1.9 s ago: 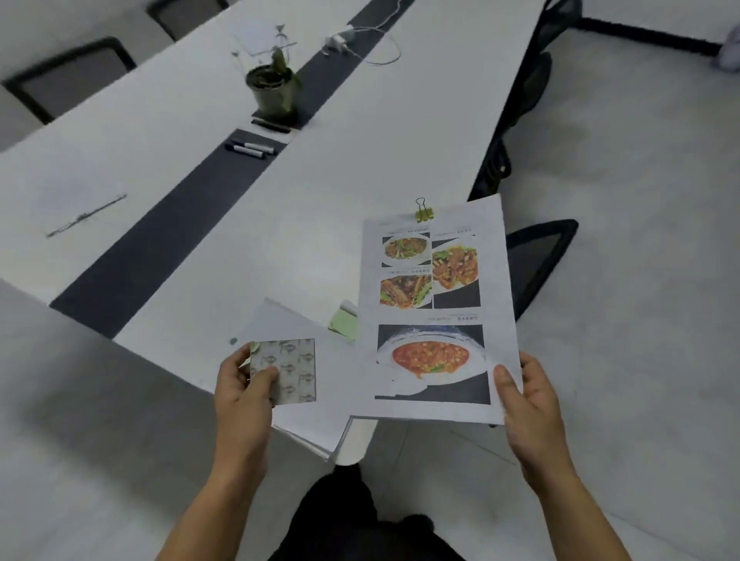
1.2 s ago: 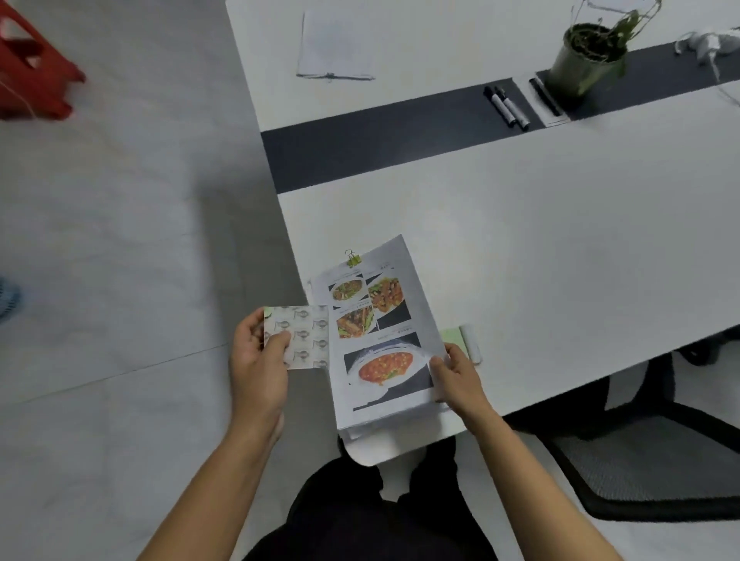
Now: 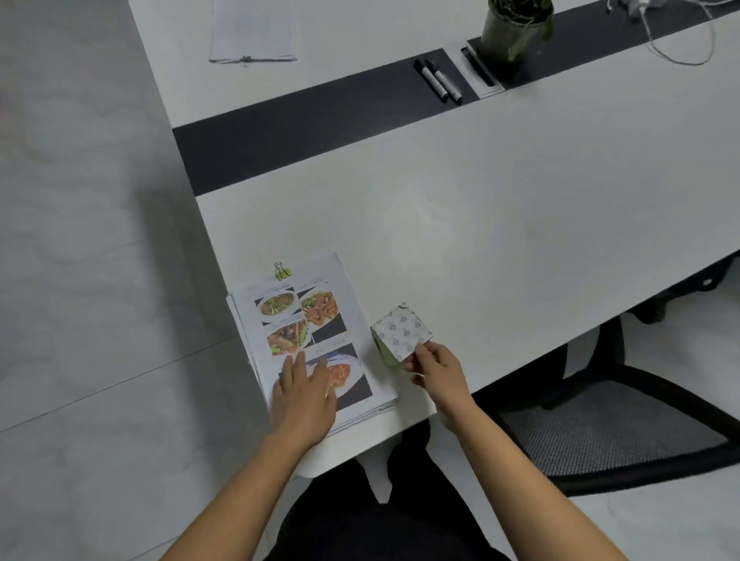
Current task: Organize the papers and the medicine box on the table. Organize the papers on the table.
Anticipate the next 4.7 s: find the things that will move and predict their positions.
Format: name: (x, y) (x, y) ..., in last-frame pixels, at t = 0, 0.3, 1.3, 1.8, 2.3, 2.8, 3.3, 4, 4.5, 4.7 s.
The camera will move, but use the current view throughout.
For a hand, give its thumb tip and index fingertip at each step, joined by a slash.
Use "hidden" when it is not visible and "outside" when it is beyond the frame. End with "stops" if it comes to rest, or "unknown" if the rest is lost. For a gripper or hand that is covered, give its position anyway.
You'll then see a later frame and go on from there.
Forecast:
left hand: (331, 386)/(321, 354) (326, 397)/(316, 361) (74, 537)/(13, 521) outside outside outside outside outside outside outside
right hand: (419, 348)/(411, 351) (409, 362)/(420, 383) (307, 393)/(304, 349) outside outside outside outside outside outside outside

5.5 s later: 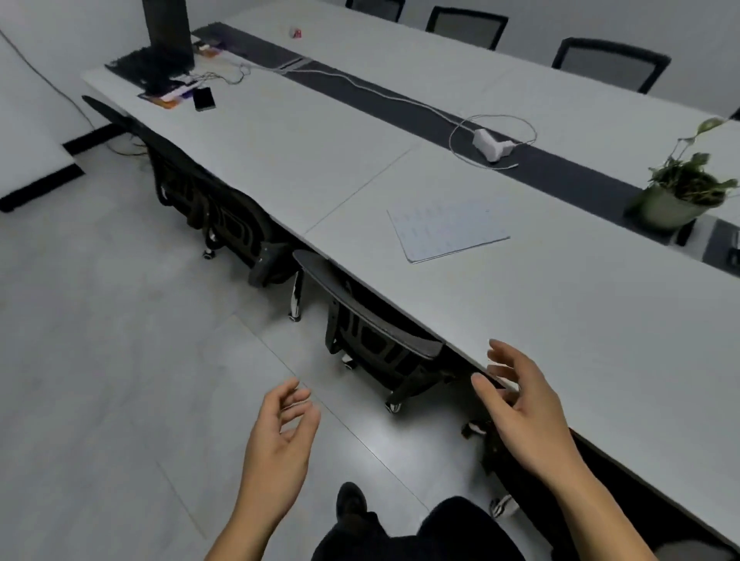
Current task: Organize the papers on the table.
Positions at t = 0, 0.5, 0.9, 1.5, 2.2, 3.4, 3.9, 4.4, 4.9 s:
paper-clipped word list sheets: (446, 227) (446, 227) (446, 227) (443, 238) (462, 284) outside outside outside outside
left hand: (313, 404)/(301, 377) (409, 251)/(406, 232) (429, 223)/(422, 211) (430, 246)/(399, 233) (447, 293)/(433, 288) outside outside outside outside
right hand: (478, 376)/(489, 341) (530, 296)/(550, 280) (536, 275)/(555, 267) (530, 282)/(551, 278) (581, 397)/(618, 399) outside outside outside outside

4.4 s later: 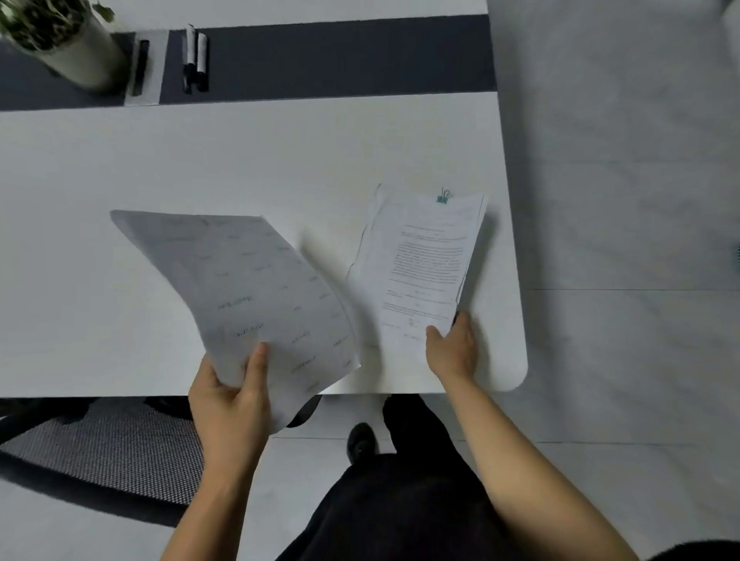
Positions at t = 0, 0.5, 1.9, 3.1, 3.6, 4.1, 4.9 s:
paper-clipped word list sheets: (254, 301) (352, 324) outside outside outside outside outside
text document with blue binder clip: (419, 272) (604, 296) outside outside outside outside outside
left hand: (262, 345)/(259, 342) (338, 370)/(329, 341) outside outside outside outside outside
right hand: (434, 328)/(445, 322) (613, 404)/(639, 371) outside outside outside outside outside

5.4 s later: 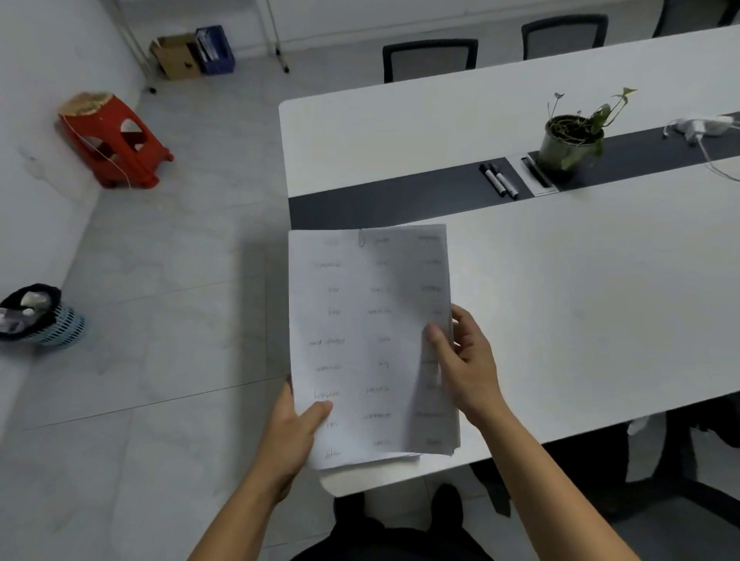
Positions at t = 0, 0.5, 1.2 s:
paper-clipped word list sheets: (372, 345) (356, 373) (361, 365)
left hand: (328, 400)/(323, 370) (328, 417)/(314, 389) (355, 435)/(326, 402)
right hand: (431, 326)/(431, 309) (411, 397)/(412, 385) (408, 428)/(411, 393)

